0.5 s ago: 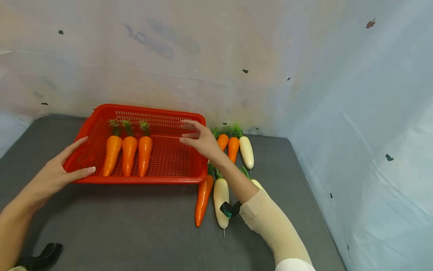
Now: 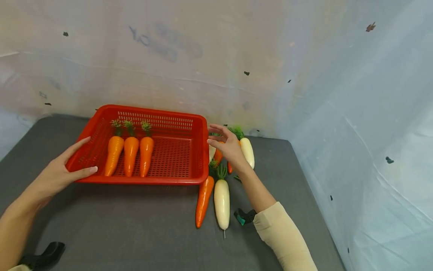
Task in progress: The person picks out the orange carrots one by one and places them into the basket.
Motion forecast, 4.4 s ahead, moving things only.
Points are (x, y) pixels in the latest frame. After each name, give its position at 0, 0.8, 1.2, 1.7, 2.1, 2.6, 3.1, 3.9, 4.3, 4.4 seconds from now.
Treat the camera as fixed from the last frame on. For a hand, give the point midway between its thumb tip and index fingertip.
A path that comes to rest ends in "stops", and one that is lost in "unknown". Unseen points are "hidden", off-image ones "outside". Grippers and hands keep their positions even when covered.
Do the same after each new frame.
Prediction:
orange carrot: (232, 154) (232, 154) (232, 154) (232, 152) (232, 152) (232, 150) (234, 145) (220, 137) (207, 135) (201, 136)
right hand: (205, 133) (231, 142) (234, 144) (232, 145) (229, 144) (230, 142) (233, 136) (218, 126) (203, 124) (198, 124)

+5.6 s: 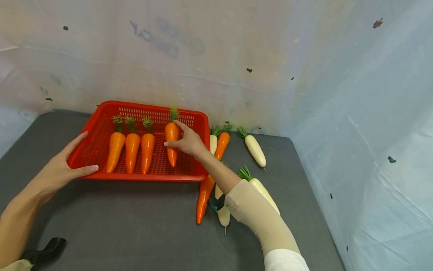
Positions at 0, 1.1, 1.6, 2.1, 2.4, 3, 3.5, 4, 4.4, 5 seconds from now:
orange carrot: (172, 142) (160, 149) stops
right hand: (165, 131) (153, 141) (154, 141) (158, 131) (168, 127) (200, 121) (216, 127) (224, 135) (223, 138) (219, 140)

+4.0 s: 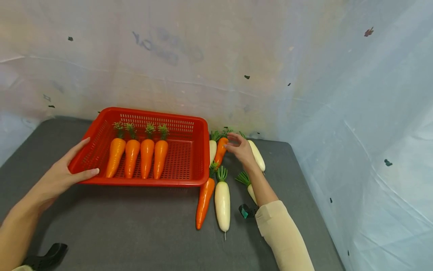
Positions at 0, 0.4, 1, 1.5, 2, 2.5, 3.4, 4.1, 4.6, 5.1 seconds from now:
orange carrot: (221, 151) (221, 151) (221, 150) (221, 150) (222, 150) (224, 149) (227, 140) (213, 137) (200, 139) (187, 141)
right hand: (223, 139) (222, 143) (219, 144) (217, 144) (217, 144) (221, 143) (224, 131) (209, 127) (195, 129) (182, 133)

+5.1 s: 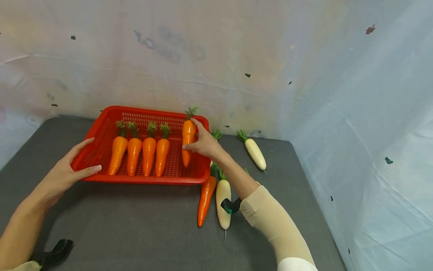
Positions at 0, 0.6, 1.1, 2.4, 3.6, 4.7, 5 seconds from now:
orange carrot: (188, 140) (178, 146) (175, 151) (174, 155) stops
white radish with green top: (223, 203) (223, 203) (223, 203) (223, 203) (223, 203) (234, 200) (241, 202)
right hand: (184, 132) (173, 139) (170, 143) (176, 138) (211, 161) (205, 185) (203, 187)

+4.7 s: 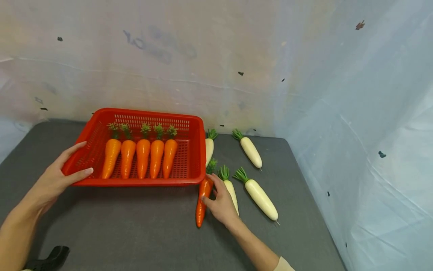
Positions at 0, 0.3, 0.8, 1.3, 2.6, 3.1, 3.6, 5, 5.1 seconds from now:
orange carrot: (204, 199) (202, 198) (200, 198) (204, 195) (211, 161) (199, 148) (185, 146) (179, 152) (179, 152)
right hand: (201, 186) (199, 187) (195, 187) (199, 183) (204, 150) (192, 137) (176, 136) (172, 142) (171, 141)

